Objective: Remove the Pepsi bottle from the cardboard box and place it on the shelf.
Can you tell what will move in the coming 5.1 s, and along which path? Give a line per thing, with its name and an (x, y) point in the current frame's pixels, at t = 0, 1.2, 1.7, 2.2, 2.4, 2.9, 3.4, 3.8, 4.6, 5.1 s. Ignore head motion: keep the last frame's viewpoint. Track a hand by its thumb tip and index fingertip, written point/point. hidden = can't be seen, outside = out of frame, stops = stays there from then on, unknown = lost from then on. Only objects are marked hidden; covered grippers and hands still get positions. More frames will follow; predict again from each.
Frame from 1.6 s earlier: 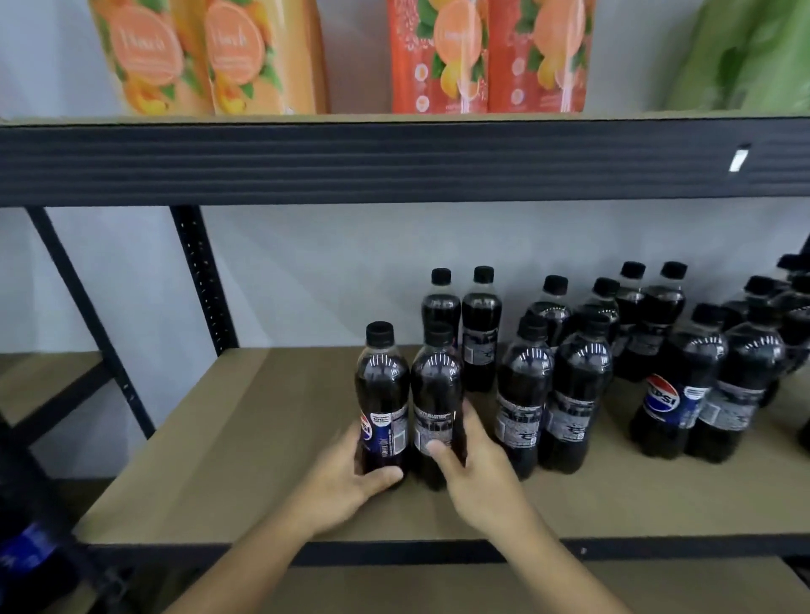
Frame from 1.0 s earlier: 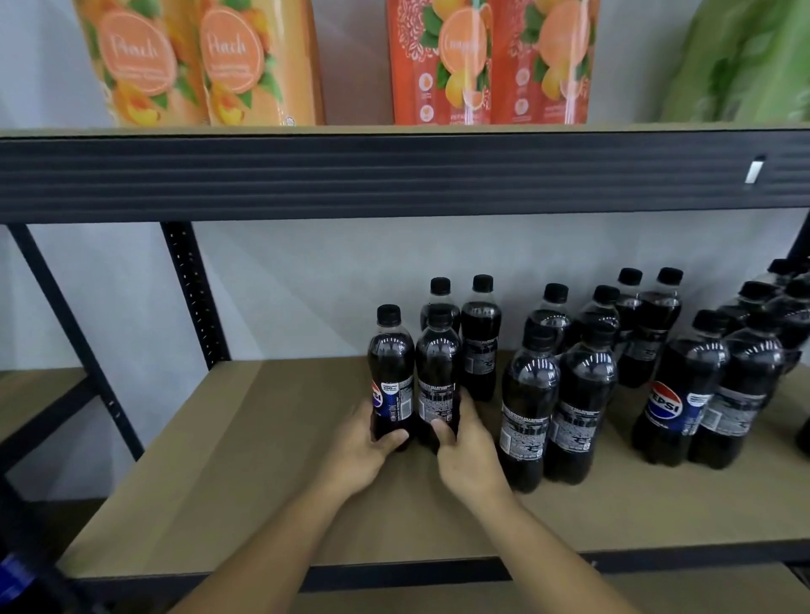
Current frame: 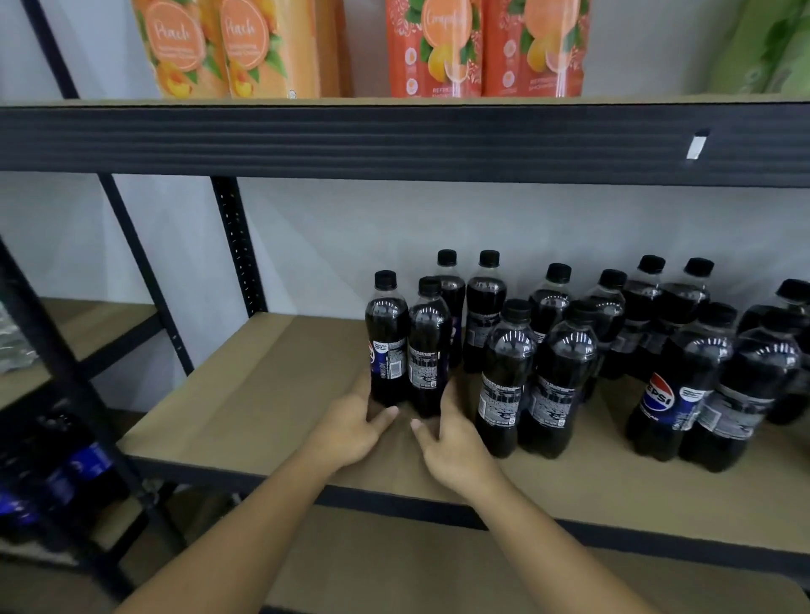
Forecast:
small black-capped Pepsi bottle: hidden hidden outside outside outside outside outside outside (271, 439) (264, 380)
small black-capped Pepsi bottle: hidden hidden outside outside outside outside outside outside (341, 420) (317, 375)
left hand: (394, 409)/(382, 370) outside outside outside outside outside outside outside (282, 356)/(283, 351) (271, 305)/(276, 307)
right hand: (414, 418)/(448, 371) outside outside outside outside outside outside outside (326, 342)/(348, 329) (300, 320)/(319, 295)

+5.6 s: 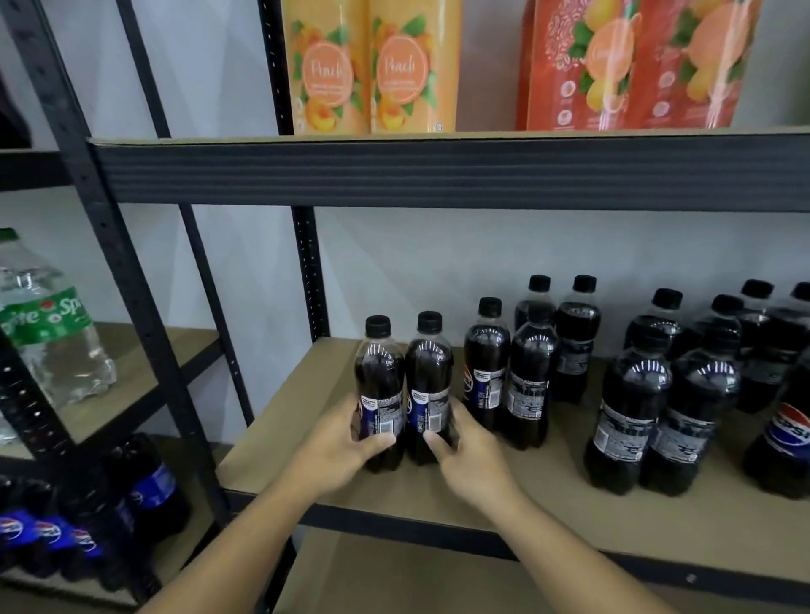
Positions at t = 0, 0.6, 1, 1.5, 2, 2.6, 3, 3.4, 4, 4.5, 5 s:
small black-capped Pepsi bottle: (380, 394) (380, 340) (382, 333) (381, 340) stops
small black-capped Pepsi bottle: (428, 389) (419, 342) (419, 336) stops
left hand: (391, 436)/(383, 391) (389, 374)/(378, 344) (390, 365)/(380, 342) (391, 426)/(371, 395) (448, 552)/(418, 507) outside outside outside outside outside outside
right hand: (428, 434)/(433, 397) (417, 382)/(429, 353) (413, 381)/(434, 347) (418, 446)/(425, 398) (510, 571)/(485, 510) outside outside outside outside outside outside

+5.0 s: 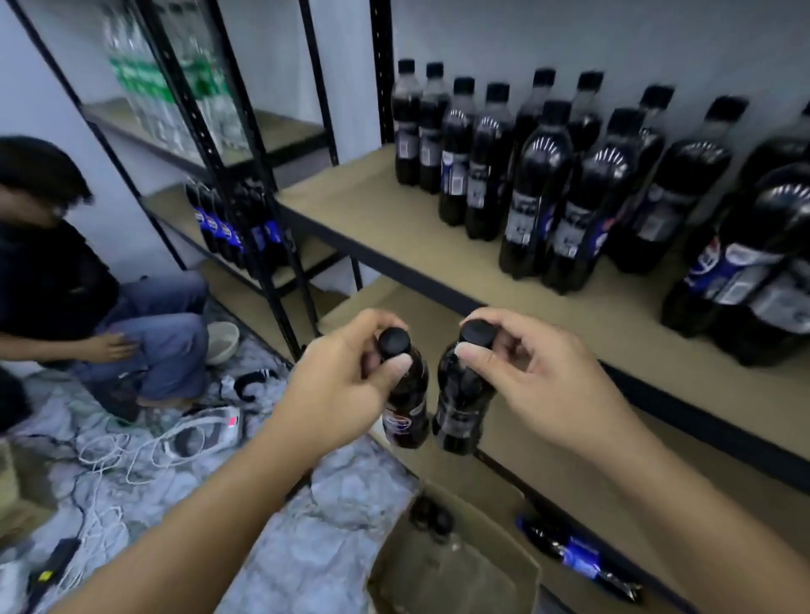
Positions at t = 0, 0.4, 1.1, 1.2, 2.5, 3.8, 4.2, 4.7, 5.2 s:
small black-capped Pepsi bottle: (402, 389) (364, 254) (320, 135) (322, 130) (347, 141) (341, 129) stops
small black-capped Pepsi bottle: (464, 387) (424, 256) (350, 142) (350, 139) (378, 151) (371, 127) stops
left hand: (402, 359)/(402, 332) (371, 181)/(372, 158) (328, 76)/(333, 68) (329, 72)/(335, 65) (340, 178)/(344, 153) (334, 239)/(329, 216) (374, 353)/(359, 323) (419, 495)/(407, 464) (418, 530)/(412, 517)
right hand: (463, 350)/(462, 340) (419, 164)/(422, 164) (345, 76)/(364, 83) (342, 72)/(365, 80) (371, 200)/(377, 165) (359, 252)/(374, 225) (400, 363)/(406, 325) (451, 504)/(453, 472) (442, 540)/(443, 530)

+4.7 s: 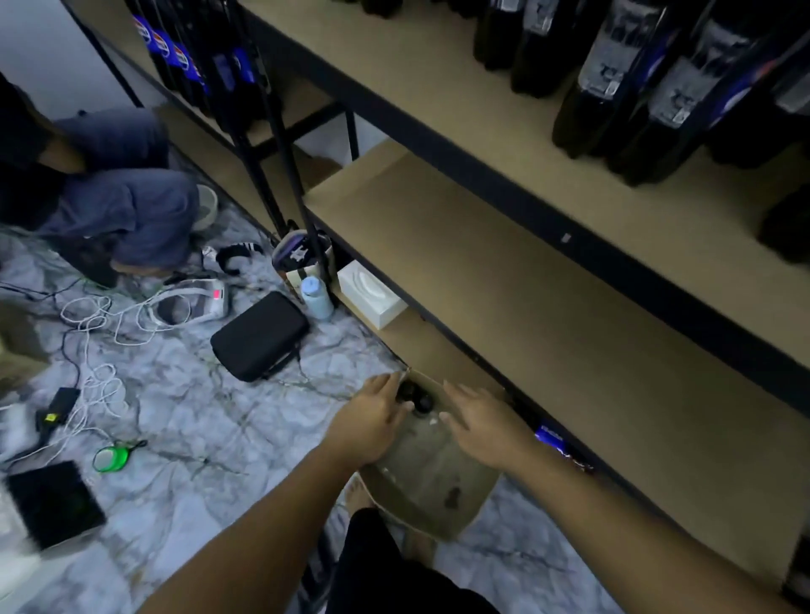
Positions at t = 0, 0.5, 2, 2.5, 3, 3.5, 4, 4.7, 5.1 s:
small black-capped Pepsi bottle: (406, 392) (406, 392) (407, 393) (405, 366) (349, 138) outside outside outside outside
small black-capped Pepsi bottle: (423, 403) (423, 403) (433, 397) (466, 371) (434, 145) outside outside outside outside
left hand: (409, 398)/(398, 364) (402, 414)/(397, 401) (407, 403)/(415, 389) (412, 344)/(422, 322) (372, 31)/outside outside outside (388, 11)/outside (389, 32)/outside
right hand: (442, 408)/(447, 375) (424, 425)/(426, 414) (433, 406)/(433, 391) (464, 345)/(472, 330) (456, 14)/(463, 20) outside outside (422, 48)/(457, 1) (418, 61)/(461, 19)

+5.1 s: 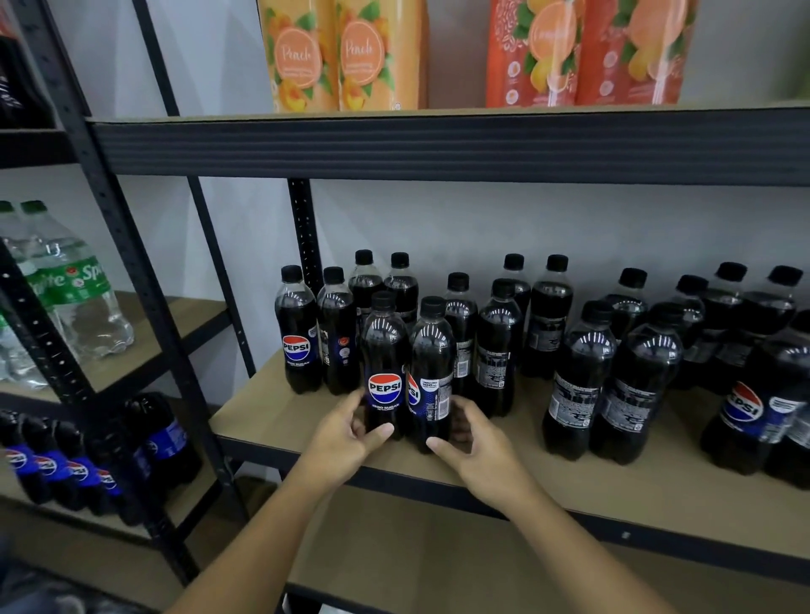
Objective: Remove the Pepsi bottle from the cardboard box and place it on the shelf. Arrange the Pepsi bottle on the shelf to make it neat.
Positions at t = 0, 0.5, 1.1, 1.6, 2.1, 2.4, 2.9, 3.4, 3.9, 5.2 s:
left hand: (390, 426)/(379, 386) (397, 451)/(362, 407) outside/(499, 572) outside outside outside outside outside outside outside
right hand: (430, 443)/(443, 401) (461, 461)/(459, 424) outside/(596, 569) outside outside outside outside outside outside outside

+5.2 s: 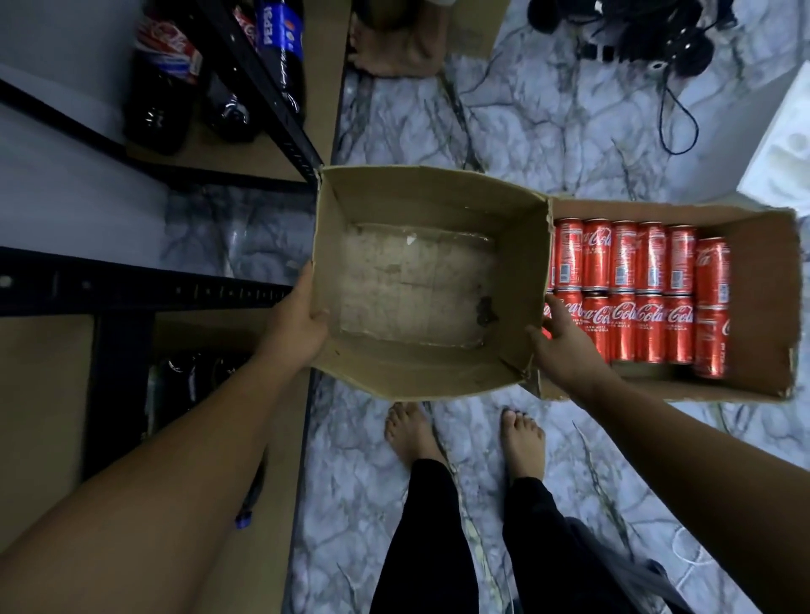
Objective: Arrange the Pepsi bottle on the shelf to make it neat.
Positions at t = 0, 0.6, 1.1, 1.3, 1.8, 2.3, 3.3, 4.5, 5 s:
open brown cardboard box: (428, 281) (424, 297) stops
left hand: (322, 311)/(314, 255) (391, 362)/(347, 307) unknown
right hand: (526, 328)/(537, 292) (570, 342)/(562, 278) unknown

